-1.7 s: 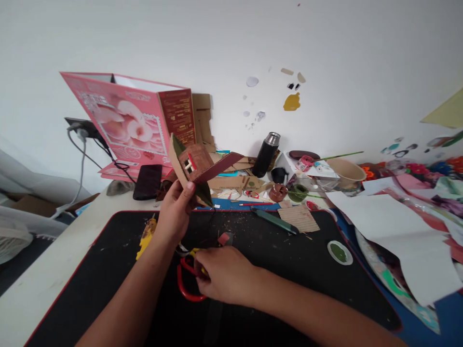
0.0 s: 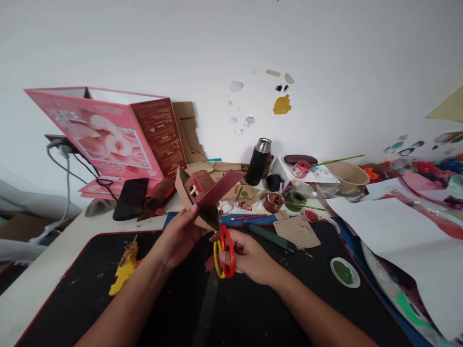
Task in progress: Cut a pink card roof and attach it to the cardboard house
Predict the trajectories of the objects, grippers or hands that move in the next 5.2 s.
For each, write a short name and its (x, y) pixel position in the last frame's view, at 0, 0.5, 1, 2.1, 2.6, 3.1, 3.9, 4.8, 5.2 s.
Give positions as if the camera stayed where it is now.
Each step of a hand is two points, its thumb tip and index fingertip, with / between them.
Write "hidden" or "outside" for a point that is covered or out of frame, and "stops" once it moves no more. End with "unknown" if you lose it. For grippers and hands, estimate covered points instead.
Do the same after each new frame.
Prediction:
cardboard house model with window: (200, 193) (206, 197) (173, 187) (181, 195) (194, 198) (192, 198) (193, 198) (197, 199) (196, 201)
red and yellow scissors: (223, 241) (232, 241) (240, 241) (238, 249) (237, 241) stops
left hand: (201, 204)/(209, 203) (214, 214)/(215, 204) (192, 199)/(185, 191) (205, 209)/(190, 205) (209, 216)/(197, 204) (208, 214)/(198, 208) (209, 215)/(201, 211) (211, 216)/(199, 208) (211, 216)/(202, 211)
right hand: (216, 256)/(212, 243) (228, 242)/(221, 235) (239, 235)/(225, 230) (220, 245)/(214, 240) (214, 236)/(215, 232) (212, 233)/(213, 230) (216, 233)/(217, 233) (218, 234)/(219, 235) (219, 237)/(219, 235)

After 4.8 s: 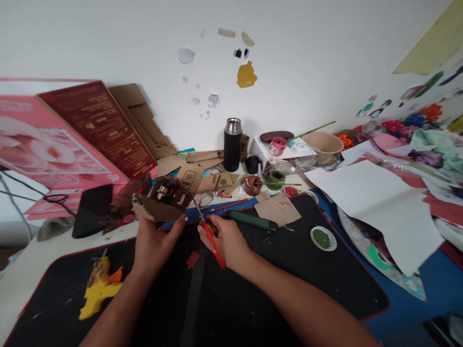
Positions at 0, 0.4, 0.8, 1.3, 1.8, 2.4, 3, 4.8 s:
cardboard house model with window: (165, 199) (164, 201) (159, 203) (162, 204) (164, 204) (165, 204) (159, 205) (171, 208)
left hand: (184, 214)/(172, 207) (183, 213)/(175, 209) (180, 213)/(176, 211) (181, 214)/(179, 212) (182, 214)/(178, 211) (182, 213)/(176, 210) (180, 213)/(177, 211) (187, 219)/(183, 216)
right hand: (195, 230)/(197, 231) (197, 233)/(198, 231) (189, 237)/(192, 229) (187, 241)/(193, 231) (189, 233)/(196, 233) (191, 233)/(199, 236) (186, 244)/(194, 230) unknown

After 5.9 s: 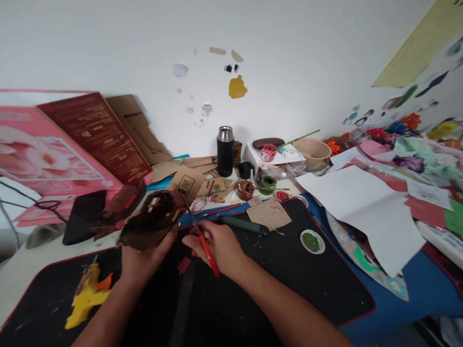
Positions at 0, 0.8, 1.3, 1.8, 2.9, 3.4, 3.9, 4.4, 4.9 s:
cardboard house model with window: (153, 218) (160, 218) (158, 218) (147, 214) hidden (167, 216) (167, 215) (158, 216) (153, 221)
right hand: (179, 242)/(190, 238) (176, 248)/(190, 236) (176, 257)/(187, 234) (177, 245)/(187, 235) (182, 239)/(186, 235) (184, 235)/(188, 234) (192, 230)/(192, 237) (185, 237)/(193, 240) (179, 258)/(189, 238)

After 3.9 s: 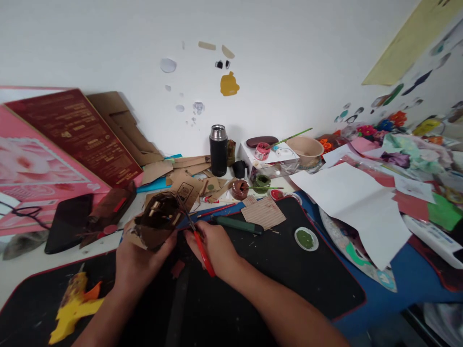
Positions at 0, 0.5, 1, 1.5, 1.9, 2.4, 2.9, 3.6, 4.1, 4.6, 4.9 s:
cardboard house model with window: (158, 219) (149, 220) (143, 225) (145, 224) (146, 223) (140, 221) (140, 225) (137, 225) (134, 226) (125, 221) (111, 216)
red and yellow scissors: (200, 242) (200, 240) (201, 241) (202, 243) (202, 242) (203, 242) (201, 243) (198, 245) (196, 245) (191, 248) (189, 253)
right hand: (185, 232)/(186, 239) (178, 241)/(187, 243) (171, 263)/(182, 242) (177, 244)/(185, 242) (179, 241)/(191, 243) (187, 237)/(194, 244) (176, 250)/(185, 241) (173, 255)/(182, 241) (173, 256)/(179, 242) (166, 253)/(171, 243) (163, 258)/(169, 250)

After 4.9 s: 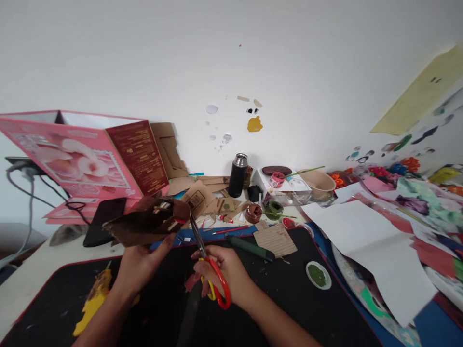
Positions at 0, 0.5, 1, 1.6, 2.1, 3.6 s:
cardboard house model with window: (152, 221) (149, 216) (159, 220) (167, 222) (171, 225) (173, 234)
red and yellow scissors: (209, 266) (217, 263) (208, 271) (216, 270) (218, 265) (221, 254)
left hand: (175, 232)/(172, 224) (172, 227)/(167, 224) (181, 232)/(179, 230) (181, 232)/(179, 223) (182, 236)/(178, 226) (188, 241)/(183, 226)
right hand: (191, 265)/(190, 260) (200, 257)/(197, 257) (190, 268)/(191, 264) (198, 266)/(197, 263) (201, 260)/(199, 259) (202, 255)/(205, 251)

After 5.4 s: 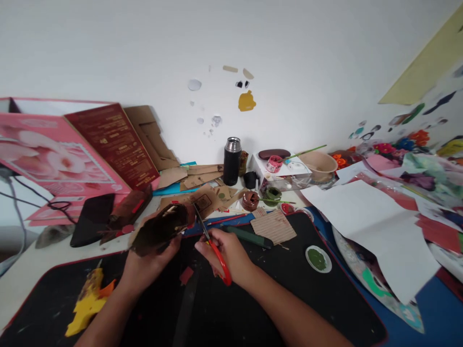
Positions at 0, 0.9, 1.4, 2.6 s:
cardboard house model with window: (162, 227) (164, 227) hidden (141, 224)
red and yellow scissors: (213, 249) (212, 253) (217, 255) (209, 270)
left hand: (179, 233)/(175, 230) (176, 231)/(171, 216) unknown
right hand: (192, 250)/(198, 248) (196, 267)/(192, 248) (199, 251)/(199, 251) (202, 261)/(186, 270)

